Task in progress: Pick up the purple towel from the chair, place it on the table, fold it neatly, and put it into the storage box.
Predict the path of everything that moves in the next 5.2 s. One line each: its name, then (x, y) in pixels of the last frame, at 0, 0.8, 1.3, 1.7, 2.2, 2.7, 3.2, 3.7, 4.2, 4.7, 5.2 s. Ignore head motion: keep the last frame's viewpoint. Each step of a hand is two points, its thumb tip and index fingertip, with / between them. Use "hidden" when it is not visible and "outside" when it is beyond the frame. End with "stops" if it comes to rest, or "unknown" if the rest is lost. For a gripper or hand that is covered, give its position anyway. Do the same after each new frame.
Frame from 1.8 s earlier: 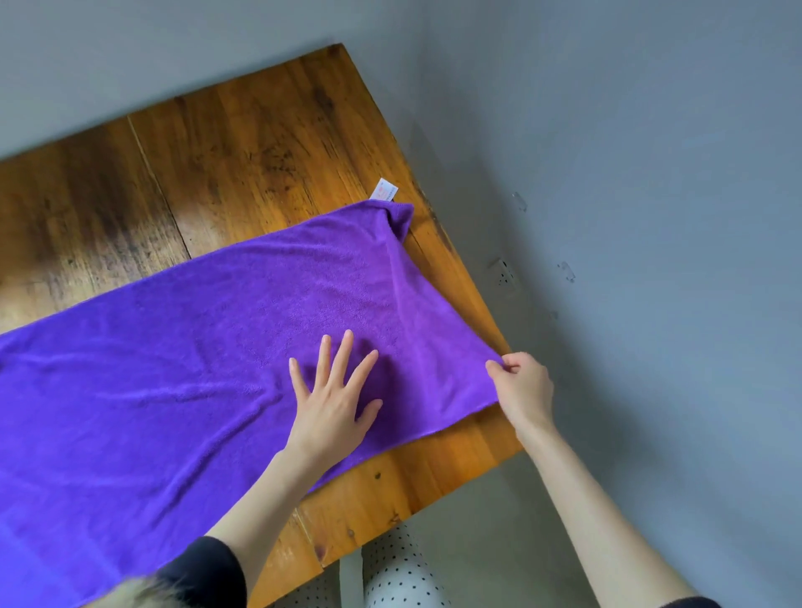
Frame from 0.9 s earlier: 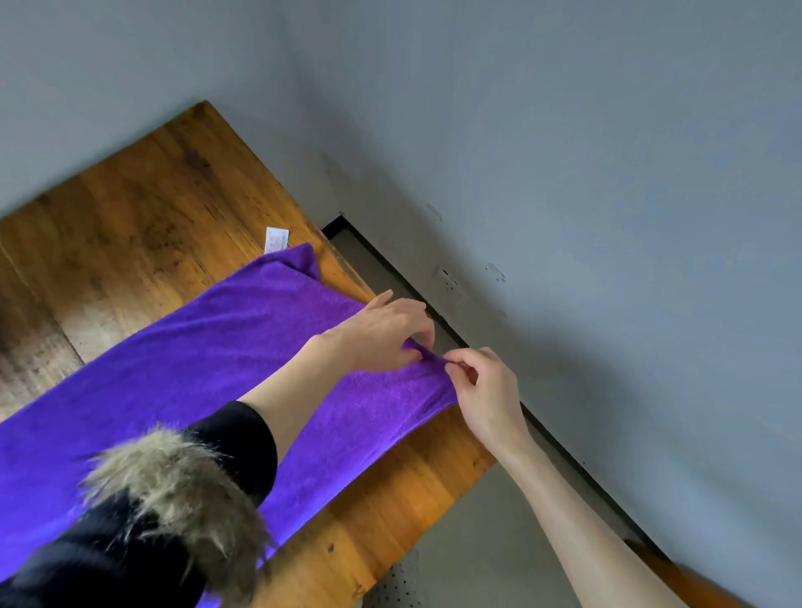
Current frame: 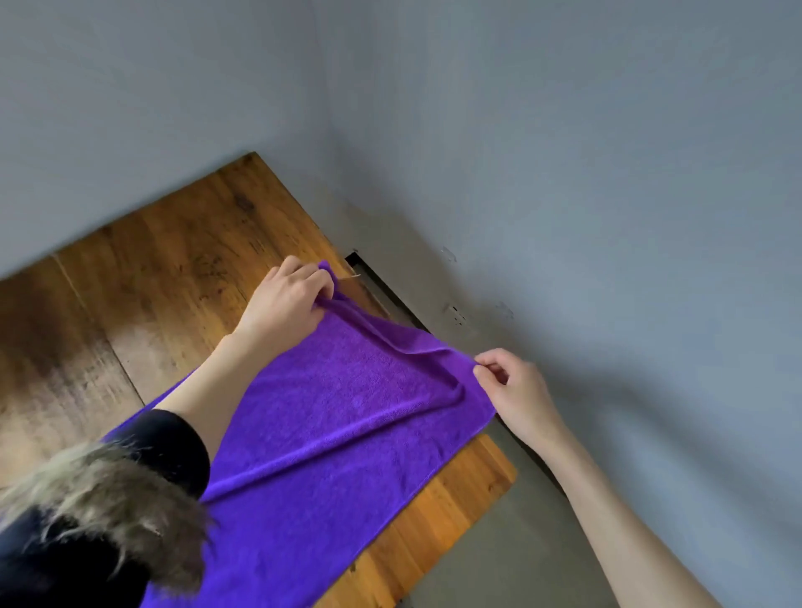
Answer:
purple towel: (294, 451) outside outside (139, 577) (196, 566) (201, 555) (147, 583) (191, 554) (189, 554) (102, 596) outside
left hand: (319, 297)/(325, 294) outside outside outside (134, 478)/(153, 442) (46, 571)/(30, 568) outside outside outside outside unknown
right hand: (477, 364)/(467, 364) outside (109, 583)/(118, 529) (160, 502)/(178, 455) (238, 436)/(252, 436) (174, 381)/(178, 379) (144, 366)/(125, 373) (141, 365)/(150, 362) (129, 390)/(134, 392) (111, 355)/(110, 359) outside

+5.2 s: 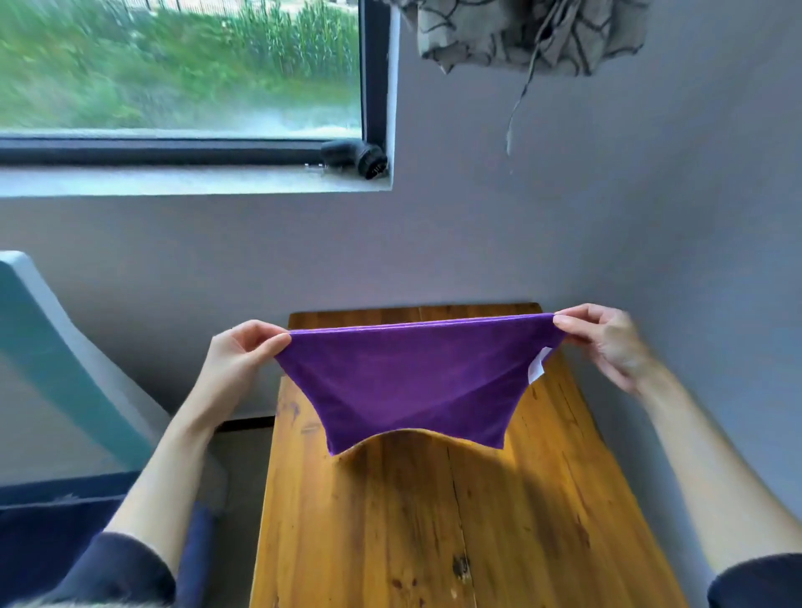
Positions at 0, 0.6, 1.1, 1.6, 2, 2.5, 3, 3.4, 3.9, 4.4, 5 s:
purple towel: (420, 376) (427, 370) (424, 364) (419, 308) (420, 429) (430, 501) (425, 481) (422, 488) (422, 482) stops
left hand: (287, 339)/(292, 342) (265, 282)/(271, 277) (281, 294)/(286, 294) (298, 268)/(303, 267) (317, 467)/(319, 469) (326, 503)/(332, 508) (339, 434)/(341, 438) (340, 433)/(341, 440) (402, 476)/(402, 453) (384, 463)/(380, 436) (330, 490)/(316, 485)
right hand: (553, 322)/(550, 320) (582, 264)/(590, 257) (563, 277)/(553, 278) (549, 259)/(537, 257) (537, 448)/(527, 449) (546, 497)/(541, 497) (513, 433)/(509, 436) (503, 431)/(501, 434) (437, 475)/(439, 451) (446, 465)/(454, 435) (389, 491)/(396, 461)

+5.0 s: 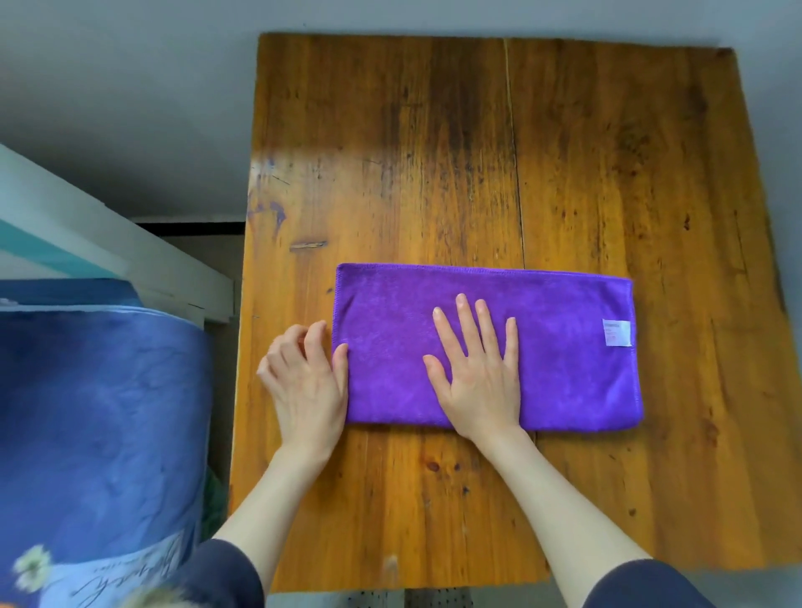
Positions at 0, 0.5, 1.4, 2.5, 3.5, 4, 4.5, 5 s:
purple towel: (486, 345) (487, 346) (460, 339) (533, 351) (534, 350) (537, 351) (539, 353) (530, 352)
left hand: (338, 346)/(317, 333) (346, 333)/(333, 336) (335, 331)/(344, 297) (608, 371)/(606, 329) (534, 337)/(528, 286) (533, 384)/(534, 335) (516, 369)/(528, 319) (492, 334)/(468, 304)
right hand: (429, 353)/(441, 310) (428, 354)/(442, 309) (408, 356)/(425, 300) (642, 412)/(623, 383) (559, 338)/(574, 293) (564, 385)/(570, 340) (575, 372)/(576, 331) (590, 349)/(594, 359)

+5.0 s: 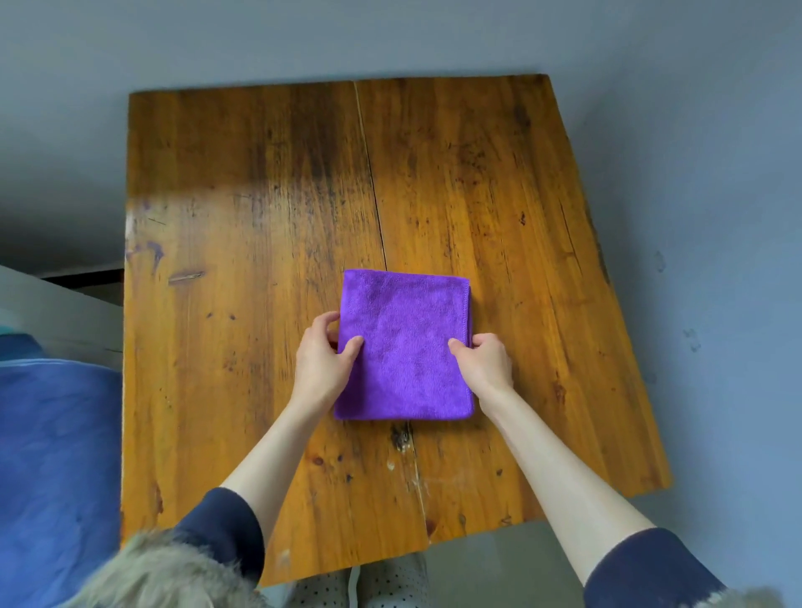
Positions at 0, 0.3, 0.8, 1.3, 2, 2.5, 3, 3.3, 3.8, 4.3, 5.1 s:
purple towel: (405, 346) (399, 361) (324, 437) outside hidden outside outside outside stops
left hand: (360, 334)/(341, 311) (353, 360)/(337, 334) (272, 443)/(262, 417) outside unknown
right hand: (451, 335)/(461, 344) (442, 344)/(449, 354) (376, 390)/(367, 389) outside outside outside outside outside outside outside unknown

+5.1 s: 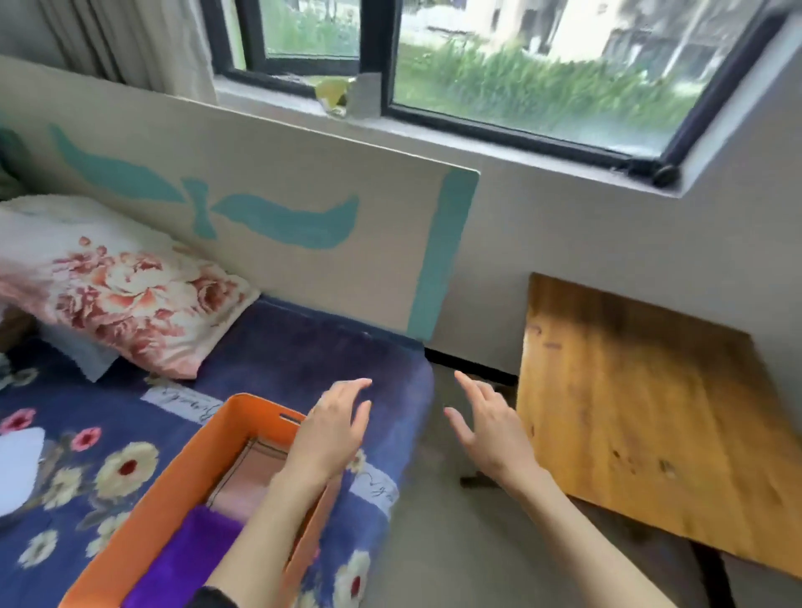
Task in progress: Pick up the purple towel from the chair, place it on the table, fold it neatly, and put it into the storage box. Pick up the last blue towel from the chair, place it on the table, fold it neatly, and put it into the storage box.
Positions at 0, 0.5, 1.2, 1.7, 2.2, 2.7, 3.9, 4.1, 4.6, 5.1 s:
left hand: (364, 400)/(368, 377) outside/(765, 604) unknown
right hand: (447, 404)/(457, 364) outside unknown

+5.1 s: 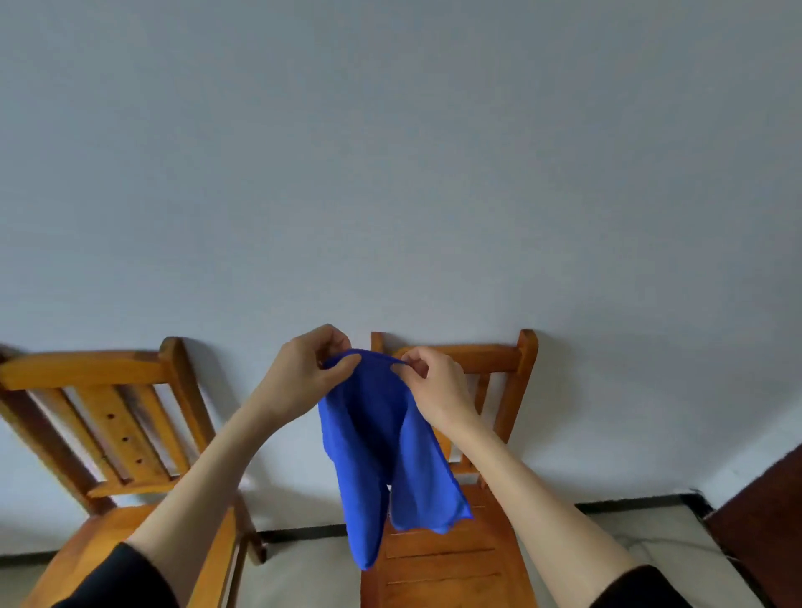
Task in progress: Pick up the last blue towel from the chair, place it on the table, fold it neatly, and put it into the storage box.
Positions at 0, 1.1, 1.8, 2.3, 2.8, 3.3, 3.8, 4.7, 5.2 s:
blue towel: (386, 445) hidden hidden hidden outside outside outside outside outside
right hand: (392, 363)/(391, 367) outside outside outside outside outside outside outside outside

